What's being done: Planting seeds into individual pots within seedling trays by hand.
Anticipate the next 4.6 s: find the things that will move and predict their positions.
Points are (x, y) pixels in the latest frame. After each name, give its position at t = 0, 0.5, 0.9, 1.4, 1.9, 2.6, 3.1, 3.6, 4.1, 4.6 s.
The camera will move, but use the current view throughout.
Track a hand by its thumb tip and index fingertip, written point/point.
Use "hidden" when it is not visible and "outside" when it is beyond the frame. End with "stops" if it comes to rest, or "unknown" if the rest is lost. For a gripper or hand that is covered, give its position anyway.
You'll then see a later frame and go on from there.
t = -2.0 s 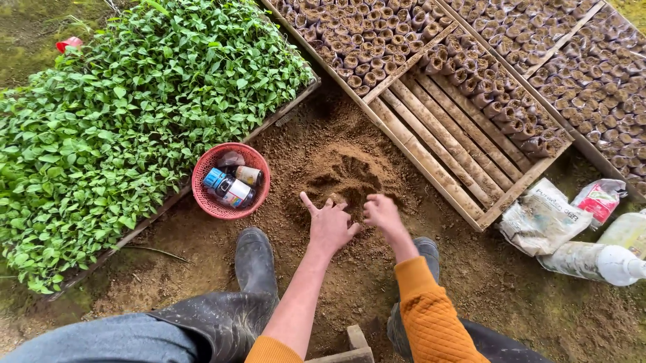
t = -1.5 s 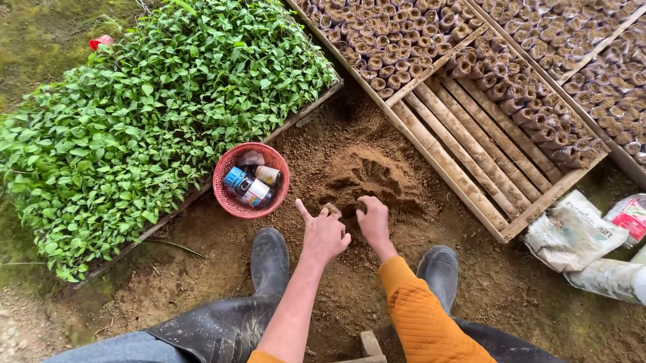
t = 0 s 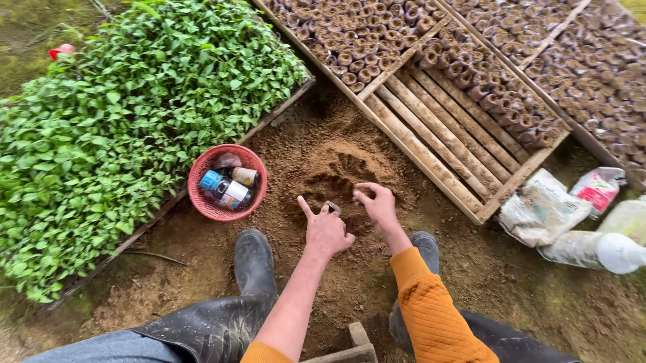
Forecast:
left hand: (346, 238)/(341, 234) (350, 233)/(342, 228) (337, 237)/(329, 229) (345, 232)/(341, 225) (333, 231)/(329, 226) (352, 228)/(346, 222) (339, 231)/(334, 224) (355, 231)/(350, 220) (328, 205)/(332, 208) (325, 192)/(340, 198)
right hand: (354, 196)/(354, 188) (344, 224)/(352, 204) (342, 202)/(343, 194) (353, 228)/(355, 198) (342, 202)/(336, 198) (354, 213)/(340, 207) (347, 207)/(340, 203) (360, 214)/(344, 208) (348, 210)/(347, 208) (340, 211)/(341, 206)

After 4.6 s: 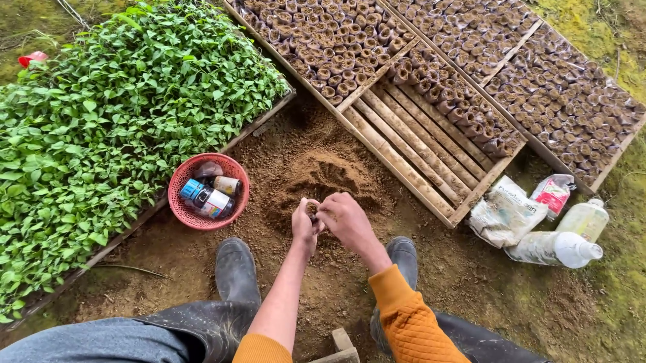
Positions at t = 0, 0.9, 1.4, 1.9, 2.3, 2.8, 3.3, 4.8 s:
small soil-filled plastic seedling bag: (312, 210) (313, 208) (315, 203) (311, 202) (314, 198) stops
left hand: (304, 199)/(319, 204) (304, 196)/(317, 202) (307, 194)/(322, 200) (303, 191)/(317, 199) (305, 185)/(321, 192) stops
right hand: (319, 216)/(319, 211) (317, 204)/(314, 197) (329, 209)/(316, 201) (315, 210)/(309, 193) (315, 206)/(316, 201) stops

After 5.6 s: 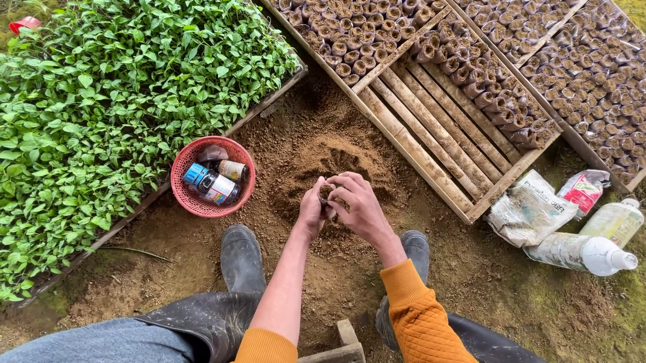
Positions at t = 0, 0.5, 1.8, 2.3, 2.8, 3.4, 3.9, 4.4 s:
small soil-filled plastic seedling bag: (326, 193) (324, 196) (320, 193) (323, 192) (321, 193) (304, 197) (313, 196) (319, 198)
left hand: (322, 176)/(333, 188) (322, 178)/(333, 192) (317, 176)/(327, 187) (318, 175)/(332, 184) (314, 175)/(330, 184) (298, 182)/(311, 191) (305, 180)/(319, 191) (313, 183)/(323, 191)
right hand: (330, 202)/(331, 201) (333, 201)/(330, 201) (319, 202)/(323, 186) (324, 205)/(325, 187) (318, 208)/(318, 188) (335, 209)/(333, 195) (314, 201)/(312, 192) (314, 218)/(318, 190)

